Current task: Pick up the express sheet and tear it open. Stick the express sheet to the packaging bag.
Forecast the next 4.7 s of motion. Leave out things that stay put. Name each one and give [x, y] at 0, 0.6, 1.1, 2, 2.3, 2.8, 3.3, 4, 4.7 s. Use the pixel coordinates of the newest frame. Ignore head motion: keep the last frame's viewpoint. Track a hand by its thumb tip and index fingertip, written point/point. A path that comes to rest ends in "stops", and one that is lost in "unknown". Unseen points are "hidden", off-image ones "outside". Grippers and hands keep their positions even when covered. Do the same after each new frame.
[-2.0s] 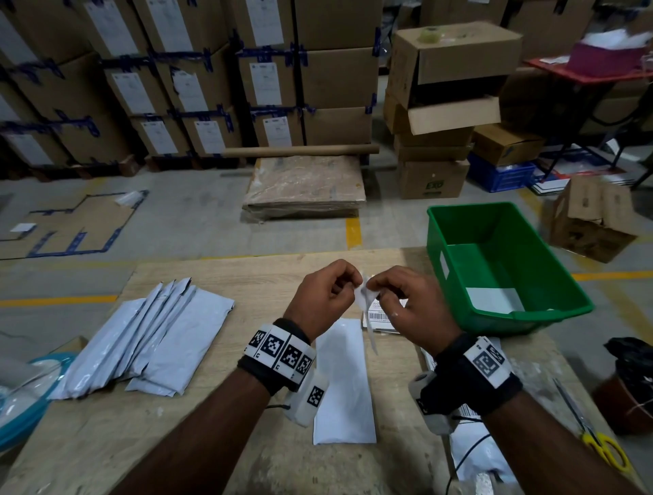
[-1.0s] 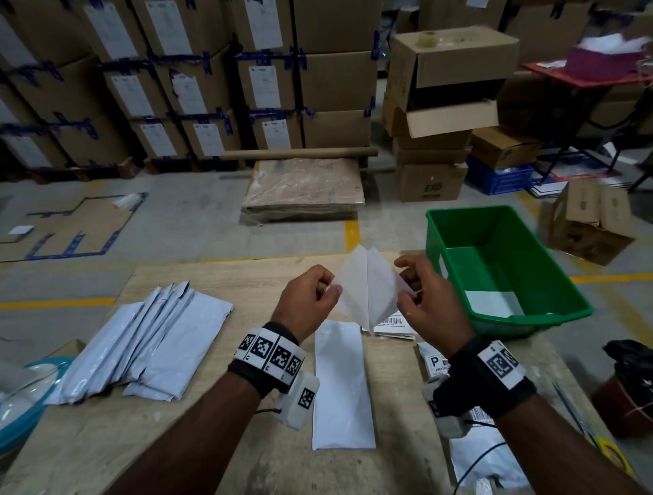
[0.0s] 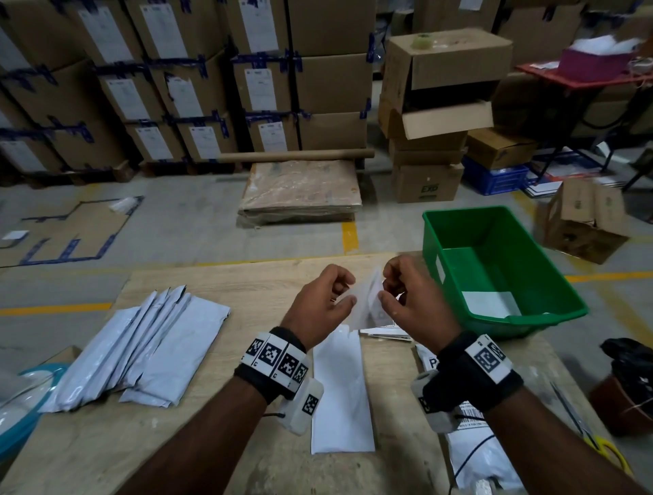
printed shipping label: [379, 302] [383, 295] [397, 296] [445, 297] [466, 297] [440, 348] [469, 355] [465, 355] [376, 314]
white label backing paper: [361, 299] [353, 293] [343, 290] [357, 291] [354, 291] [406, 266] [477, 278] [487, 301] [487, 301]
left hand: [353, 297]/[353, 284] [342, 282]/[338, 286] [321, 278]/[318, 283] [323, 282]/[320, 288] [320, 276]/[318, 282] [378, 242]/[375, 244] [460, 247]/[455, 248] [454, 256]/[448, 253] [377, 357]/[372, 311]
right hand: [383, 293]/[388, 281] [394, 293]/[399, 280] [420, 294]/[425, 280] [487, 298]/[484, 291] [510, 302]/[507, 294] [449, 335]/[445, 328] [485, 351]/[477, 343] [480, 345]/[473, 338] [391, 296]/[392, 299]

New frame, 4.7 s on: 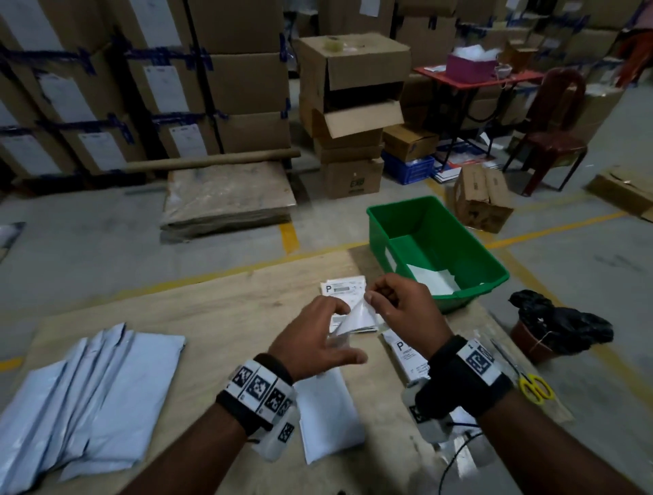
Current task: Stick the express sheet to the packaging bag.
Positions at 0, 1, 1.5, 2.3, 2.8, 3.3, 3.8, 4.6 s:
printed shipping label: [356, 314] [283, 336] [314, 344] [318, 376] stops
left hand: [367, 355]/[350, 312] [264, 324]/[269, 312] [295, 338]/[290, 340] [297, 386]/[293, 393] stops
right hand: [367, 295]/[369, 297] [307, 335]/[319, 342] [339, 340]/[343, 343] [339, 374]/[344, 376] [339, 372]/[344, 375] [336, 372]/[340, 374] stops

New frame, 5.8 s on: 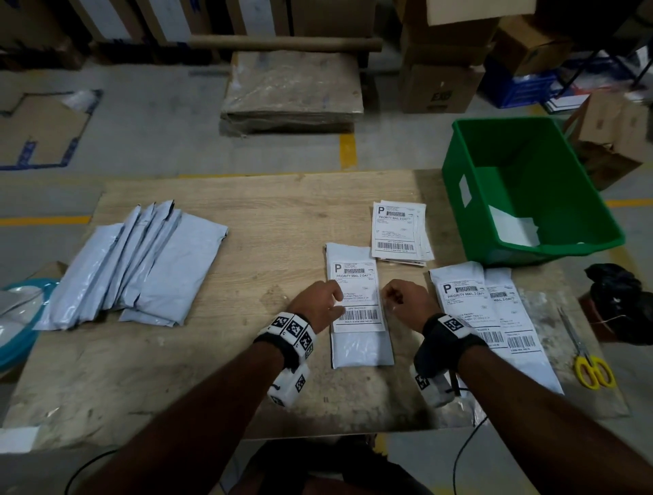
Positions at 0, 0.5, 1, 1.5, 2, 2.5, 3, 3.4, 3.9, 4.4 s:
left hand: [343, 308]/[338, 298] [344, 332]/[338, 295] [348, 312]/[340, 285] [343, 306]/[340, 282] [342, 295]/[334, 262] [327, 326]/[324, 274] [329, 338]/[321, 277] [325, 326]/[319, 277] [324, 313]/[325, 300] [322, 315]/[324, 303]
right hand: [396, 304]/[383, 301] [378, 329]/[385, 311] [372, 309]/[369, 296] [368, 295]/[360, 284] [370, 288]/[365, 266] [358, 307]/[366, 265] [363, 344]/[368, 278] [361, 340]/[375, 284] [362, 337]/[366, 300] [362, 296]/[365, 270]

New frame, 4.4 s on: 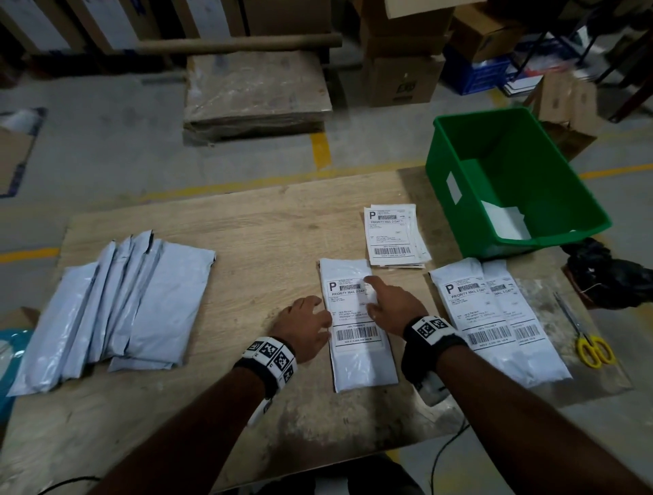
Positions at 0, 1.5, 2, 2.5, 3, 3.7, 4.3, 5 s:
printed shipping label: [353, 312] [353, 312] [353, 312] [353, 312] [353, 312] [353, 312] [352, 314] [336, 329]
white plastic mailer bag: [356, 325] [356, 325] [356, 325] [356, 325] [356, 325] [356, 325] [355, 327] [338, 345]
left hand: [329, 333]/[329, 320] [304, 301]/[325, 276] [336, 322]/[328, 280] [339, 330]/[327, 280] [335, 335]/[326, 284] [336, 333]/[325, 287] [336, 342]/[330, 319] [316, 368]/[318, 337]
right hand: [368, 307]/[366, 279] [349, 349]/[335, 330] [349, 372]/[341, 358] [394, 364]/[385, 343] [376, 314]/[370, 291] [391, 345]/[378, 332] [384, 345]/[376, 324] [358, 350]/[350, 332]

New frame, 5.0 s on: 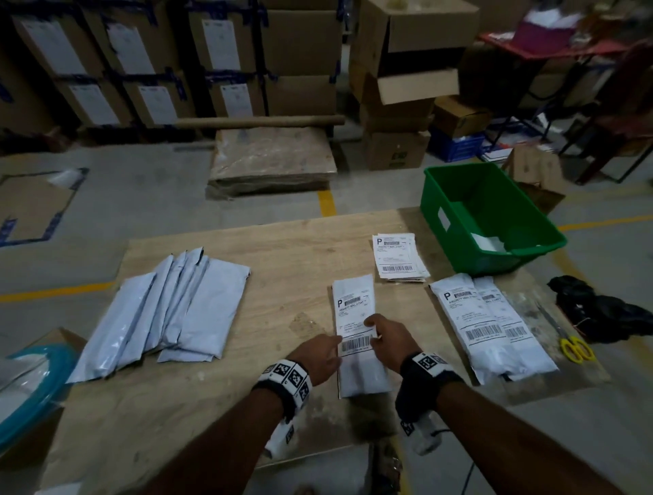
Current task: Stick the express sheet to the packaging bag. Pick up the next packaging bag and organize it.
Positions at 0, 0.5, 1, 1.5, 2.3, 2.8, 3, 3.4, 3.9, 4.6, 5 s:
printed shipping label: [356, 322] [394, 308] [484, 310] [481, 310] [461, 316] stops
white plastic mailer bag: [358, 336] [399, 321] [485, 324] [483, 326] [466, 329] stops
white plastic mailer bag: [212, 307] [212, 307] [212, 307] [212, 307] [212, 307] [212, 307] [212, 307] [212, 307] [212, 307] [220, 293] [222, 300]
left hand: [340, 355]/[340, 333] [377, 339]/[374, 300] [469, 335]/[466, 321] [482, 328]/[465, 288] [461, 327]/[447, 299] [465, 335]/[448, 303] [460, 329]/[447, 299] [404, 313]/[399, 305] [242, 307]/[241, 307] [197, 313]/[191, 304] [190, 311]/[188, 303]
right hand: [376, 338]/[367, 324] [422, 321]/[415, 290] [522, 324]/[507, 309] [507, 331]/[499, 305] [487, 327]/[482, 303] [489, 331]/[487, 308] [500, 316]/[497, 308] [443, 310]/[440, 312] [284, 313]/[277, 308] [259, 320]/[249, 310] [263, 321]/[254, 312]

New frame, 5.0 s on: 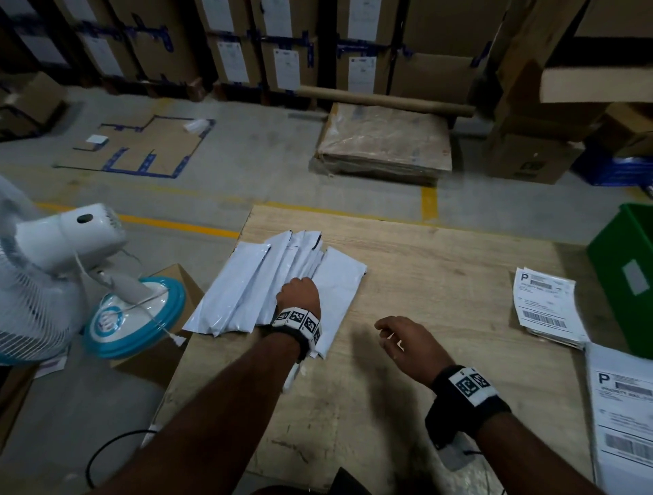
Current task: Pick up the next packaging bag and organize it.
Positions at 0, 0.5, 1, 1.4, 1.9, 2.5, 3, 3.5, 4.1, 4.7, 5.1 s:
white plastic mailer bag: [335, 296] [340, 301] [385, 306] [398, 331] [464, 350] [472, 349] [469, 352] stops
left hand: [304, 300]/[303, 290] [316, 292]/[312, 290] [356, 305]/[350, 306] [393, 320]/[378, 270] [433, 364]/[437, 350] [446, 393]/[435, 393] [427, 385]/[425, 387] [460, 375]/[464, 338] [457, 395]/[451, 328] [452, 403]/[449, 323] [466, 385]/[458, 313]
right hand: [384, 340]/[375, 327] [380, 341]/[374, 331] [387, 328]/[395, 311] [409, 347]/[410, 328] [484, 380]/[490, 359] [491, 379]/[490, 359] [493, 393]/[486, 364] [481, 391]/[471, 364] [464, 391]/[466, 336] [475, 404]/[478, 333] [479, 402]/[477, 335]

